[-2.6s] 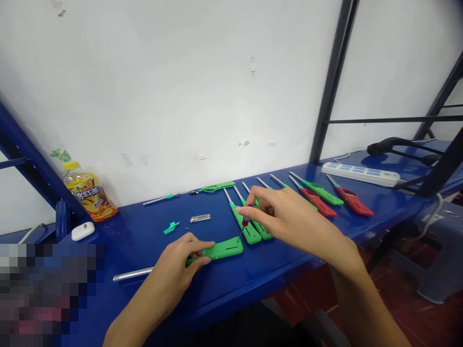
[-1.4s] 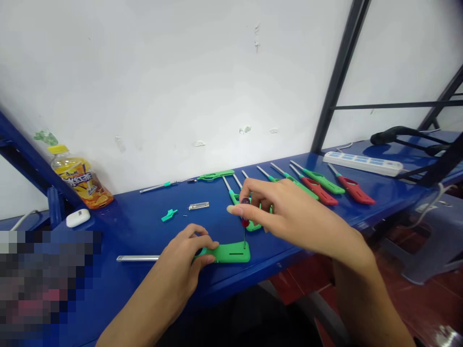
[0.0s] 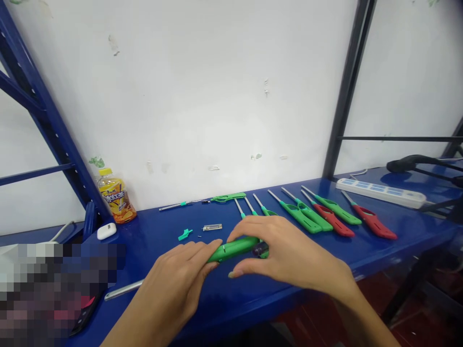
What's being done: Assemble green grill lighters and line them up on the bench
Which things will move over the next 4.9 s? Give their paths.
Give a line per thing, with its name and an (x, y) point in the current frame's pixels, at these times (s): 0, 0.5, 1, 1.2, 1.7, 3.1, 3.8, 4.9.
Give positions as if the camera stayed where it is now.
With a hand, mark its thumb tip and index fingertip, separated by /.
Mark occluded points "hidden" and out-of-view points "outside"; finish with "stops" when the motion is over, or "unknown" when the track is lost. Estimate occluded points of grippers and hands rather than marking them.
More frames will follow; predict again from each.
green grill lighter: (216, 254) (222, 258) (224, 257) (225, 257) (218, 250) (215, 225) (212, 226) (210, 228)
small screwdriver with red and purple handle: (260, 250) (270, 261) (270, 260) (270, 260) (291, 250) (235, 245) (228, 247) (227, 252)
left hand: (211, 259)/(225, 245) (205, 267)/(233, 243) (212, 267)/(235, 239) (216, 268)/(234, 239) (204, 260)/(212, 241) (236, 252)/(207, 213) (232, 250)/(207, 214) (236, 256)/(210, 227)
right hand: (228, 275)/(229, 248) (232, 265)/(248, 266) (234, 263)/(246, 264) (233, 263)/(246, 263) (245, 265)/(237, 249) (221, 256)/(206, 234) (214, 260)/(202, 242) (216, 273)/(207, 254)

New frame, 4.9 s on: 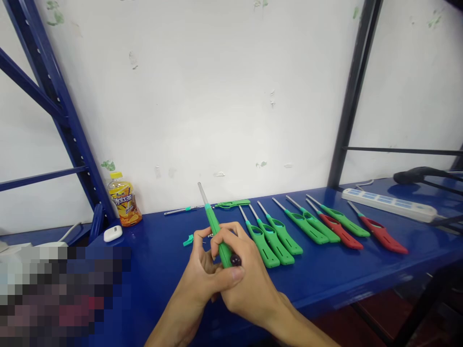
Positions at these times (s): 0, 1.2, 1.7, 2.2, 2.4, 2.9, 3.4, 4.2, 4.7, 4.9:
green grill lighter: (218, 234) (227, 233) (228, 228) (216, 232) (214, 234) (211, 235) (214, 240) (244, 228) (231, 274) (225, 278)
small screwdriver with red and purple handle: (235, 259) (247, 252) (266, 245) (259, 258) (257, 260) (258, 261) (258, 231) (273, 226) (253, 261) (247, 265)
left hand: (246, 264)/(218, 233) (229, 243)/(216, 222) (222, 234)/(224, 233) (213, 232)/(215, 250) (210, 233)/(211, 251) (205, 235)/(207, 251) (208, 237)/(215, 257) (205, 255)/(208, 255) (197, 269)/(206, 265) (198, 272)/(206, 271)
right hand: (224, 280)/(216, 261) (231, 263)/(225, 252) (254, 240)/(255, 232) (255, 236)/(252, 228) (253, 237)/(250, 229) (250, 237)/(242, 228) (231, 230)/(227, 247) (247, 224)/(257, 243) (237, 272)/(249, 285) (232, 279)/(241, 285)

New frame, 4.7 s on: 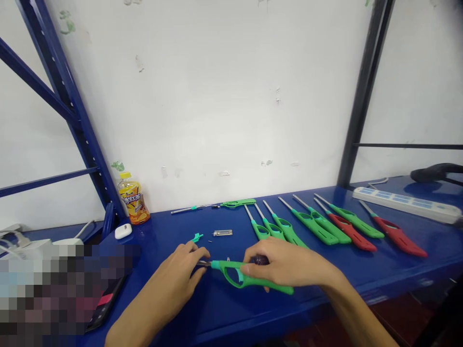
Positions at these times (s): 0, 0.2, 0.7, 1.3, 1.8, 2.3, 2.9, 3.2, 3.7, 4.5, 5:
green grill lighter: (237, 273) (231, 276) (231, 285) stops
small screwdriver with red and purple handle: (259, 260) (253, 264) (245, 249) (216, 231) (216, 231) (229, 232) (219, 234) (217, 228) (216, 224) (218, 220) (218, 219)
tiny screw: (211, 241) (211, 241) (211, 241) (211, 241) (211, 241) (211, 241) (213, 245) (202, 241) (201, 237) (201, 231) (201, 232)
left hand: (204, 267)/(212, 263) (204, 270)/(212, 269) (211, 277)/(219, 275) (197, 262)/(203, 262) (196, 259)/(202, 259) (191, 266)/(202, 261) (192, 260)/(203, 260) (194, 247)/(198, 244) (199, 239)/(202, 239) (205, 233)/(200, 233) (204, 235)/(201, 237)
right hand: (243, 271)/(255, 284) (238, 277)/(247, 284) (231, 261)/(233, 260) (209, 241)/(212, 232) (212, 239)/(214, 230) (225, 249)/(225, 241) (212, 245)/(215, 240) (201, 242)/(206, 243) (198, 239)/(204, 241) (200, 232)/(206, 235) (200, 233)/(206, 235)

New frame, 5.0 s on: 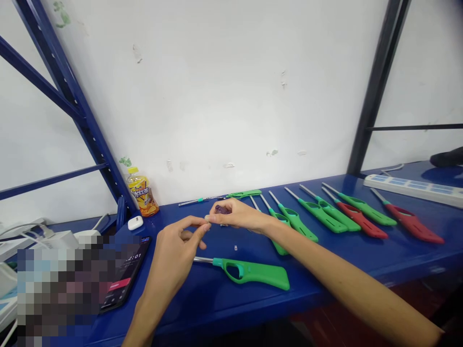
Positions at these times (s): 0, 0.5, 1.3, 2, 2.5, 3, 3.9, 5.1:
tiny screw: (208, 221) (208, 220) (211, 219) (211, 219) (212, 220) (225, 224) (210, 219) (217, 221)
left hand: (211, 224)/(208, 227) (209, 222)/(209, 224) (210, 224)/(214, 227) (211, 222)/(215, 223) (211, 223)/(216, 221) (223, 229)/(226, 231) (212, 221)/(212, 224) (219, 225)/(220, 231)
right hand: (207, 222)/(213, 225) (209, 221)/(213, 224) (210, 218)/(216, 221) (211, 219)/(217, 221) (211, 219)/(218, 220) (209, 217)/(218, 221) (209, 215)/(218, 222) (210, 210)/(217, 220)

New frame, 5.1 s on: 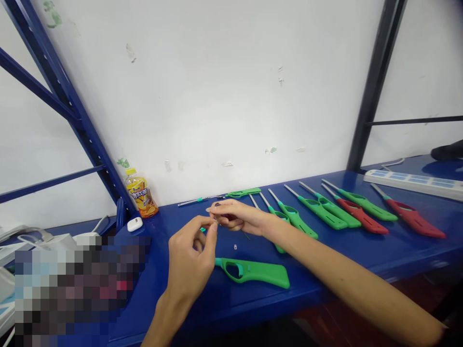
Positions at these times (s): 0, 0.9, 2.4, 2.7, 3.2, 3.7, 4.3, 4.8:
small screwdriver with red and purple handle: (224, 216) (228, 203) (223, 199) (223, 200) (224, 199) (223, 199) (223, 195) (230, 194)
tiny screw: (216, 221) (211, 222) (198, 213) (198, 213) (199, 212) (198, 211) (196, 209) (209, 217)
left hand: (217, 225)/(218, 230) (212, 221)/(210, 226) (200, 212)/(198, 211) (200, 212)/(198, 211) (200, 211)/(199, 212) (198, 209)/(197, 210) (196, 209)/(195, 211) (211, 219)/(210, 221)
right hand: (207, 209)/(215, 219) (225, 179)/(227, 196) (229, 188)/(224, 197) (229, 188)/(225, 196) (229, 188)/(226, 196) (229, 189)/(225, 196) (230, 180)/(226, 192) (233, 172)/(230, 191)

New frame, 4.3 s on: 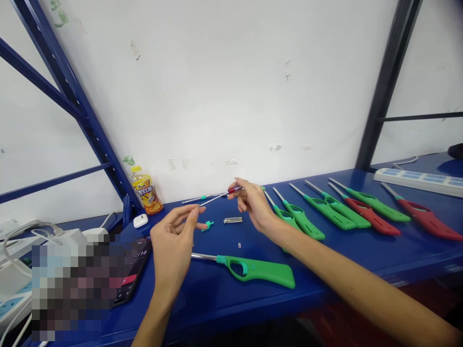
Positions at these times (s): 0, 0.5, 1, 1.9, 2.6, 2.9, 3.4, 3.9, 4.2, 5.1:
green grill lighter: (242, 268) (242, 268) (242, 268) (243, 269) (232, 261) (238, 257) (238, 257) (238, 257) (238, 257) (244, 254)
small screwdriver with red and purple handle: (227, 193) (234, 192) (233, 195) (192, 176) (207, 180) (206, 181) (211, 183) (268, 211) (272, 218) (289, 204)
tiny screw: (200, 206) (213, 215) (224, 222) hidden hidden hidden hidden hidden hidden hidden
left hand: (200, 206)/(199, 208) (215, 217)/(214, 219) (226, 223)/(226, 229) (199, 214)/(198, 219) (210, 219)/(210, 227) (211, 218)/(212, 226) (213, 219)/(214, 227) (254, 235)/(252, 246) (260, 239)/(261, 250) (279, 236)/(278, 224)
right hand: (235, 178)/(230, 190) (237, 170)/(234, 189) (228, 176)/(232, 193) (211, 275)/(223, 260) (205, 262)/(208, 263) (237, 195)/(228, 197) (271, 196)/(257, 196) (271, 190)/(262, 194) (268, 200)/(267, 216) (280, 199)/(279, 210)

